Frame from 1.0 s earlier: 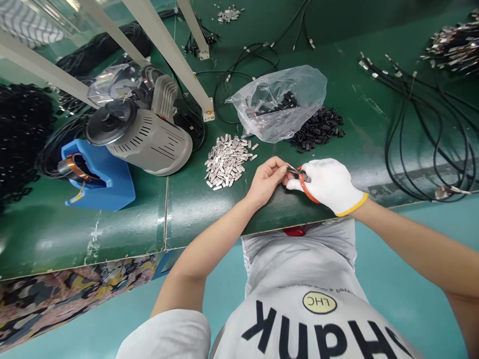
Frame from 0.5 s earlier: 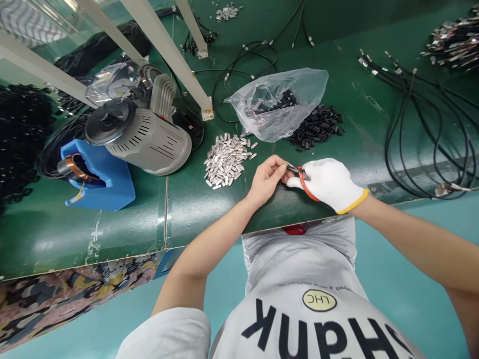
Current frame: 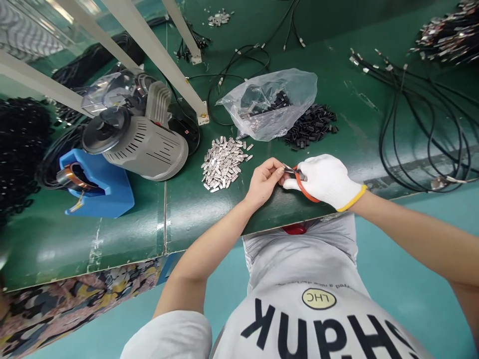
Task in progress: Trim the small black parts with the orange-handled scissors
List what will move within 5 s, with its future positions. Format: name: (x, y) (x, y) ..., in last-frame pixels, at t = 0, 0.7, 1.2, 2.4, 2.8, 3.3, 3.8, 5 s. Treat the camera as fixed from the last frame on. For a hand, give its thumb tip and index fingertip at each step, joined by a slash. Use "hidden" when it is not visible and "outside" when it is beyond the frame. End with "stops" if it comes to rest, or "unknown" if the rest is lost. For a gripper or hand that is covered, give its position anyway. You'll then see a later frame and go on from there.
right hand: (286, 181)/(307, 177) (288, 183)/(308, 177) (290, 181)/(312, 177) (289, 181)/(311, 179) (292, 182)/(313, 178) (291, 183)/(311, 180) (289, 181)/(310, 180) (293, 186)/(316, 181)

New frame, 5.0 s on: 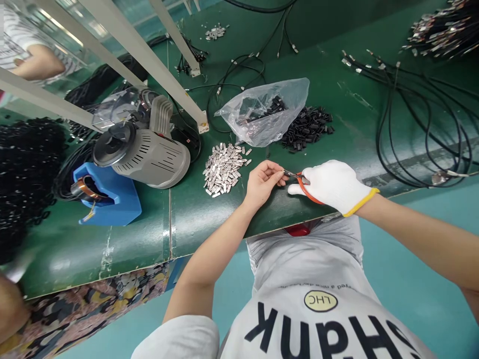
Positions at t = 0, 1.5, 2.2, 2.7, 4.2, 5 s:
right hand: (291, 188)/(313, 182) (285, 185)/(309, 182) (286, 184)/(309, 183) (290, 191)/(317, 190) (298, 194)/(317, 197) (297, 199)/(321, 202)

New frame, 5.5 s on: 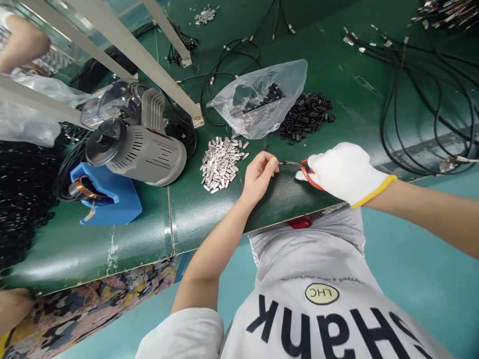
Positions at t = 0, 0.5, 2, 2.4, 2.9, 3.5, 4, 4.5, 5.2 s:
orange-handled scissors: (304, 168) (300, 170) (298, 170) (298, 170) (296, 174) (294, 167) stops
left hand: (278, 160)/(279, 166) (281, 163)/(281, 174) (282, 164)/(279, 179) (280, 163)/(280, 178) (275, 159)/(275, 174) (269, 154)/(271, 169) (270, 157)/(271, 171) stops
right hand: (302, 171)/(322, 172) (294, 175)/(317, 175) (296, 176)/(316, 171) (292, 180)/(317, 172) (284, 185)/(307, 192) (292, 177)/(313, 166) stops

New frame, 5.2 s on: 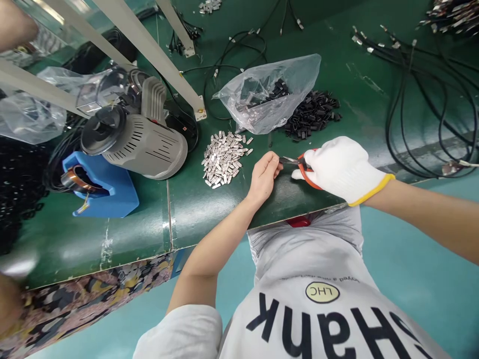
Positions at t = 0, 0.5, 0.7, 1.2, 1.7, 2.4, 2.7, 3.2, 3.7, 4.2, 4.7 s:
small black plastic part: (281, 160) (281, 161) (282, 161) (282, 161) (283, 162) (283, 162) (283, 159) (287, 160) (289, 159) (293, 163) (294, 163)
left hand: (281, 153)/(278, 169) (281, 153)/(278, 170) (282, 153)/(278, 170) (282, 154)/(277, 171) (283, 154)/(278, 172) (283, 153)/(277, 172) (282, 155)/(282, 166) (286, 159)/(288, 166) (289, 160)/(289, 162) (295, 166)/(294, 168) (296, 165)/(295, 166)

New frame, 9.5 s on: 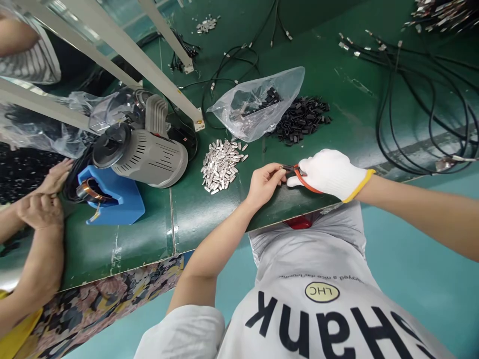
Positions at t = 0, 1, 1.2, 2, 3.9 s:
orange-handled scissors: (298, 173) (290, 171) (290, 171) (293, 167) (291, 147)
small black plastic part: (287, 169) (276, 170) (276, 170) (276, 163) hidden
left hand: (288, 170)/(289, 172) (274, 166)/(277, 176) (274, 168)/(276, 178) (275, 164)/(275, 171) (260, 152)/(263, 140)
right hand: (289, 180)/(310, 173) (285, 175)/(301, 171) (286, 172)/(298, 173) (282, 170)/(299, 169) (298, 140)/(291, 166)

